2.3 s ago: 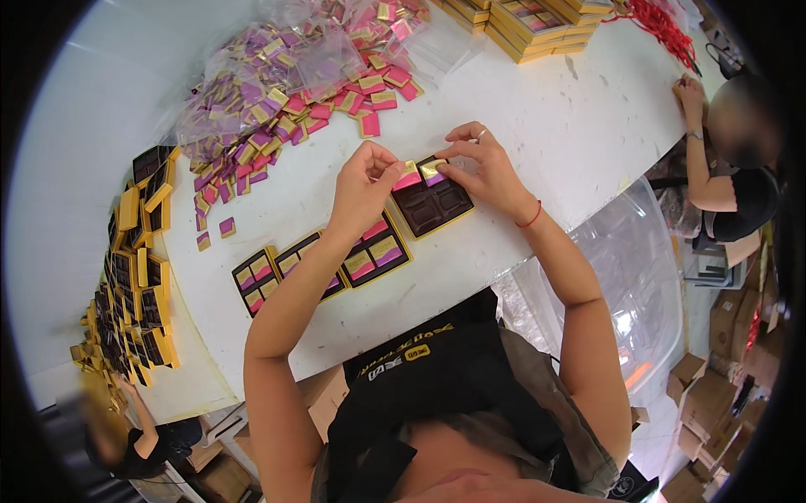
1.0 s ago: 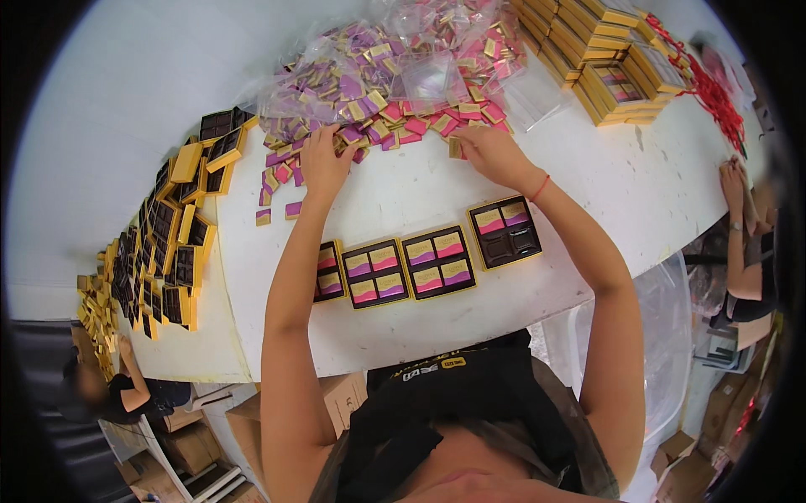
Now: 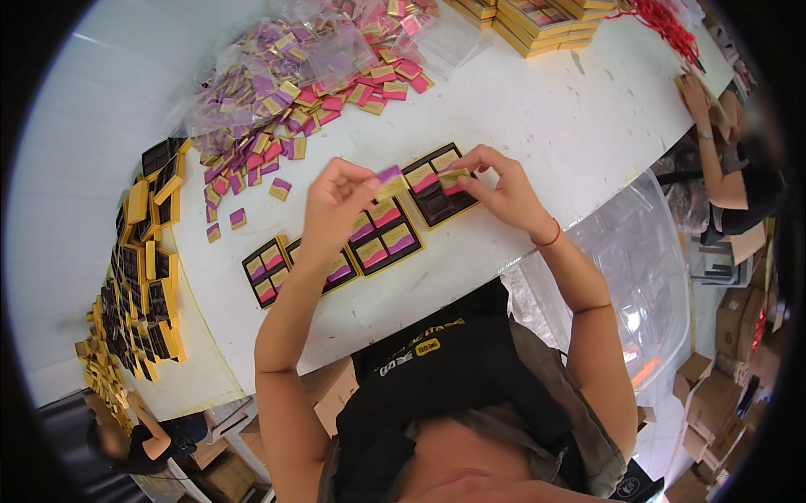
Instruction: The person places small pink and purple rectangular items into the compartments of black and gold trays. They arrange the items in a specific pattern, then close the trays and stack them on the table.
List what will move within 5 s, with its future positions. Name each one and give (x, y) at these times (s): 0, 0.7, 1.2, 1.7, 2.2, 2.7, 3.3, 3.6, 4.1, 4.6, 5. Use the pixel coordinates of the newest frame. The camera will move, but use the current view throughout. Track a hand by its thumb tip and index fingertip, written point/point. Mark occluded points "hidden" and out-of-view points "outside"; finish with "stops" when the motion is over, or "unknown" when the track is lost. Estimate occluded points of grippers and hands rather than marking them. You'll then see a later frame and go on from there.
purple and gold chocolate: (389, 181) (415, 180) (443, 196) (445, 202) (435, 202) stops
pink and gold chocolate: (453, 180) (463, 189) stops
clear plastic lid: hidden hidden hidden hidden hidden (332, 37) (249, 298) (247, 290) (240, 286) (244, 288) (250, 281)
clear plastic lid: hidden hidden hidden hidden hidden (431, 40) (456, 188) (443, 184) (448, 183) (444, 185) (439, 188)
left hand: (377, 182)/(372, 180) (413, 192)/(411, 172) (434, 201)/(418, 207) (431, 233)/(442, 208) (366, 57)/(317, 41) (341, 44)/(320, 34) (244, 279)/(239, 252) (250, 266)/(246, 241) (297, 292)/(267, 237) (313, 287)/(286, 231) (307, 292)/(289, 240)
right hand: (462, 182)/(456, 172) (474, 191)/(467, 175) (475, 193)/(470, 176) (474, 224)/(463, 196) (458, 82)/(418, 41) (432, 58)/(413, 29) (442, 181)/(424, 150) (452, 223)/(412, 162) (464, 219)/(416, 169) (456, 221)/(411, 168) (452, 222)/(403, 183)

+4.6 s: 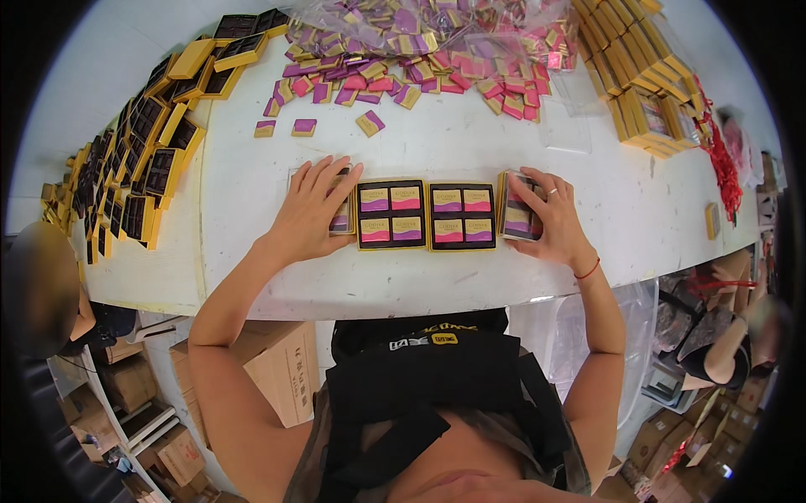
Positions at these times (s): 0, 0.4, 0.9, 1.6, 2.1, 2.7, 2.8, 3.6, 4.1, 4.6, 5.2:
black and gold tray: (329, 207) (326, 204) (322, 196) (296, 210) (296, 210) (296, 210) (296, 210) (296, 210) (296, 210) (338, 205) (428, 216)
black and gold tray: (390, 214) (390, 214) (390, 214) (390, 214) (390, 214) (385, 211) (383, 211) (294, 181) (278, 203) (321, 188) (399, 195)
black and gold tray: (462, 215) (462, 215) (462, 215) (462, 215) (462, 215) (452, 218) (451, 218) (442, 215) (280, 186) (307, 174) (376, 177)
black and gold tray: (525, 207) (520, 208) (528, 205) (542, 203) (542, 203) (542, 203) (542, 203) (542, 203) (542, 203) (537, 205) (363, 162)
clear plastic lid: (322, 201) (329, 198) (322, 190) (297, 203) (297, 203) (297, 203) (297, 203) hidden hidden hidden hidden
clear plastic lid: (528, 206) (523, 207) (529, 204) (543, 203) (543, 203) (543, 203) (543, 203) (543, 203) (543, 203) (538, 204) (360, 157)
clear plastic lid: hidden hidden hidden (452, 49) (386, 206) (387, 209) (384, 209) (296, 177) hidden hidden hidden
clear plastic lid: hidden hidden hidden (582, 100) (460, 207) (452, 216) (452, 216) (443, 213) (281, 184) (301, 172) hidden
left hand: (348, 235)/(358, 167) (340, 237)/(355, 177) (340, 232)/(344, 175) (448, 58)/(444, 39) (370, 189)/(387, 166) (382, 251)/(399, 173) (380, 250)/(398, 171) (305, 219)/(293, 134) (226, 195)/(247, 173) (269, 178)/(287, 165) (307, 148)/(350, 135)
right hand: (517, 240)/(512, 177) (514, 239)/(498, 185) (512, 225)/(518, 156) (582, 120)/(574, 90) (438, 256)/(442, 196) (451, 261)/(427, 210) (453, 262)/(427, 210) (447, 247)/(421, 193) (292, 234)/(267, 156) (533, 239)/(541, 176) (430, 165)/(444, 106)

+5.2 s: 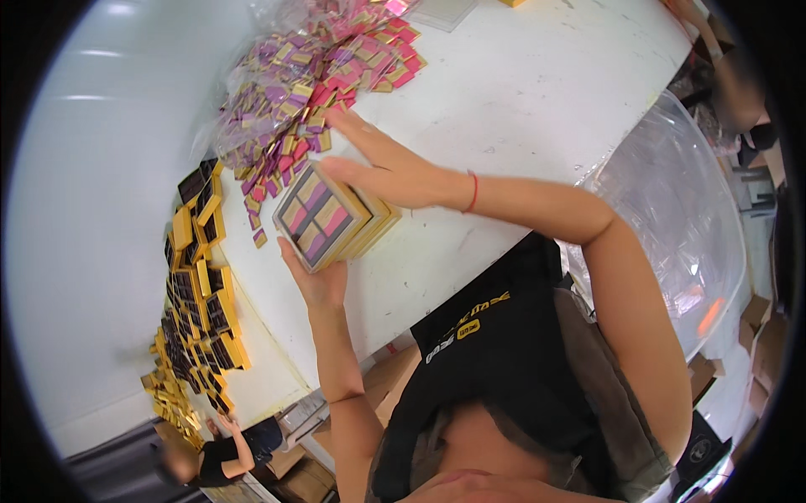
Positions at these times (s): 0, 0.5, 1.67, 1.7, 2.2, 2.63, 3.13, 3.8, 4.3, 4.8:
black and gold tray: (355, 228) (497, 123) outside outside outside outside outside outside outside hidden
black and gold tray: (344, 223) (487, 116) outside outside outside outside outside outside outside hidden
black and gold tray: (332, 219) (479, 108) outside outside outside hidden hidden hidden hidden hidden
black and gold tray: (316, 216) (467, 102) hidden outside outside outside stops
clear plastic lid: (312, 215) (469, 98) hidden hidden hidden hidden hidden hidden hidden hidden
left hand: (271, 239)/(301, 204) (422, 112)/(451, 93) unknown
right hand: (325, 195)/(319, 139) (529, 102)/(503, 92) unknown

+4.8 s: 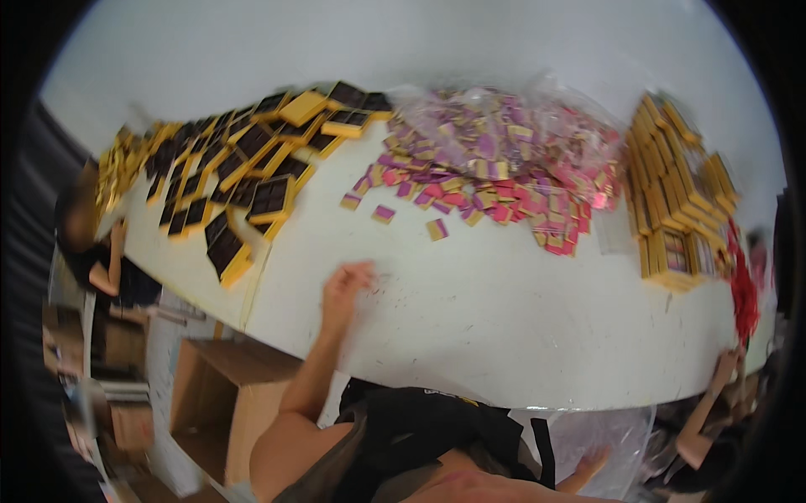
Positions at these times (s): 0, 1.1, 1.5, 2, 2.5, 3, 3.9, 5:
bunch of clear plastic lids: hidden (662, 395) (597, 169) (557, 150) stops
black and gold tray: hidden (356, 271) (455, 300) (529, 312) (499, 343) (544, 314) (520, 294) (508, 330)
black and gold tray: hidden (359, 284) (459, 328) (455, 324) (449, 320) (449, 320) (457, 313) (465, 305)
black and gold tray: (228, 246) (228, 246) (228, 246) (228, 246) (228, 246) (281, 254) (386, 296) (410, 296)
black and gold tray: hidden hidden hidden hidden hidden (238, 264) (238, 264) (354, 282)
left hand: (362, 274)/(368, 272) (368, 307)/(351, 249) (455, 334)/(445, 268) (457, 361)/(470, 286) (365, 310)/(350, 286) (287, 271)/(273, 233) (394, 336)/(386, 286) (373, 332)/(370, 279)
right hand: (614, 456)/(613, 450) (648, 414)/(663, 393) (620, 168)/(617, 161) (539, 317)/(548, 290) (508, 345)/(534, 313) (546, 348)/(541, 308) (455, 350)/(470, 309) (492, 366)/(508, 294)

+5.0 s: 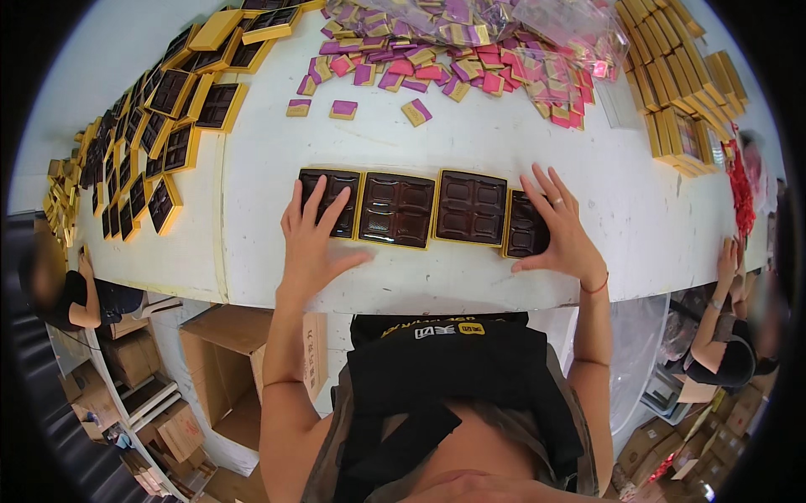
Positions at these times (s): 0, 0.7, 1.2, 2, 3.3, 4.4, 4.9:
black and gold tray: (529, 224) (558, 215) stops
black and gold tray: (327, 202) (344, 200) (347, 219) stops
purple and gold chocolate: (344, 109) (344, 109) (335, 153) (328, 166) (336, 206) stops
purple and gold chocolate: (417, 113) (417, 113) (425, 123) (391, 190) (364, 241) stops
pink and gold chocolate: hidden hidden hidden hidden hidden (352, 125) (324, 237)
pink and gold chocolate: hidden hidden hidden hidden hidden (425, 104) (374, 187)
left hand: (366, 253)/(346, 192) (396, 230)/(383, 183) (339, 148)/(340, 131) (323, 164)/(331, 153) (348, 220)/(338, 181) (338, 117)/(350, 102) (322, 242)/(314, 221)
right hand: (514, 266)/(523, 180) (515, 247)/(514, 170) (428, 131)/(415, 111) (395, 193)/(392, 176) (394, 206)/(379, 187) (438, 99)/(424, 85) (373, 190)/(370, 177)

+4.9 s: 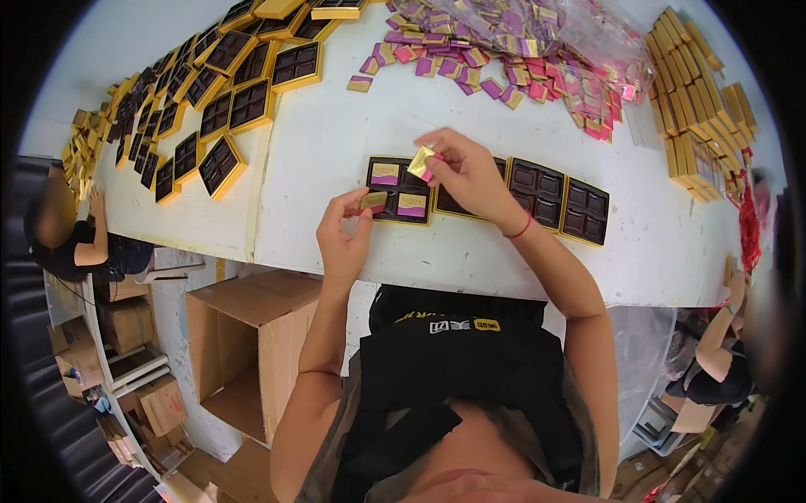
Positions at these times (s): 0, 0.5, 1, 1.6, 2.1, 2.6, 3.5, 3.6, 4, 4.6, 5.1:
pink and gold chocolate: (424, 163) (416, 183) stops
purple and gold chocolate: (359, 83) (359, 83) (359, 83) (361, 88) (412, 113) (450, 158) (457, 166) (461, 168) (455, 176) stops
purple and gold chocolate: hidden hidden (493, 87) (489, 80) (517, 174) (497, 198) (478, 199) (477, 202) (473, 210) stops
pink and gold chocolate: hidden hidden hidden hidden hidden hidden hidden hidden hidden (526, 69) (491, 135)
pink and gold chocolate: hidden hidden hidden hidden hidden hidden hidden hidden hidden (545, 85) (537, 135)
left hand: (366, 210)/(362, 188) (395, 231)/(394, 193) (391, 233)/(393, 201) (350, 99)/(355, 80) (407, 129)/(412, 112) (446, 167)/(451, 158) (449, 177)/(448, 155) (454, 195)/(464, 160) (457, 203)/(464, 169) (525, 81)/(525, 73) (483, 126)/(496, 117)
right hand: (427, 163)/(425, 152) (427, 183)/(421, 171) (407, 235)/(420, 189) (489, 88)/(491, 82) (523, 183)/(519, 168) (501, 206)/(496, 185) (489, 210)/(484, 192) (483, 217)/(484, 193) (478, 238)/(485, 208) (542, 102)/(540, 96) (544, 134)/(543, 127)

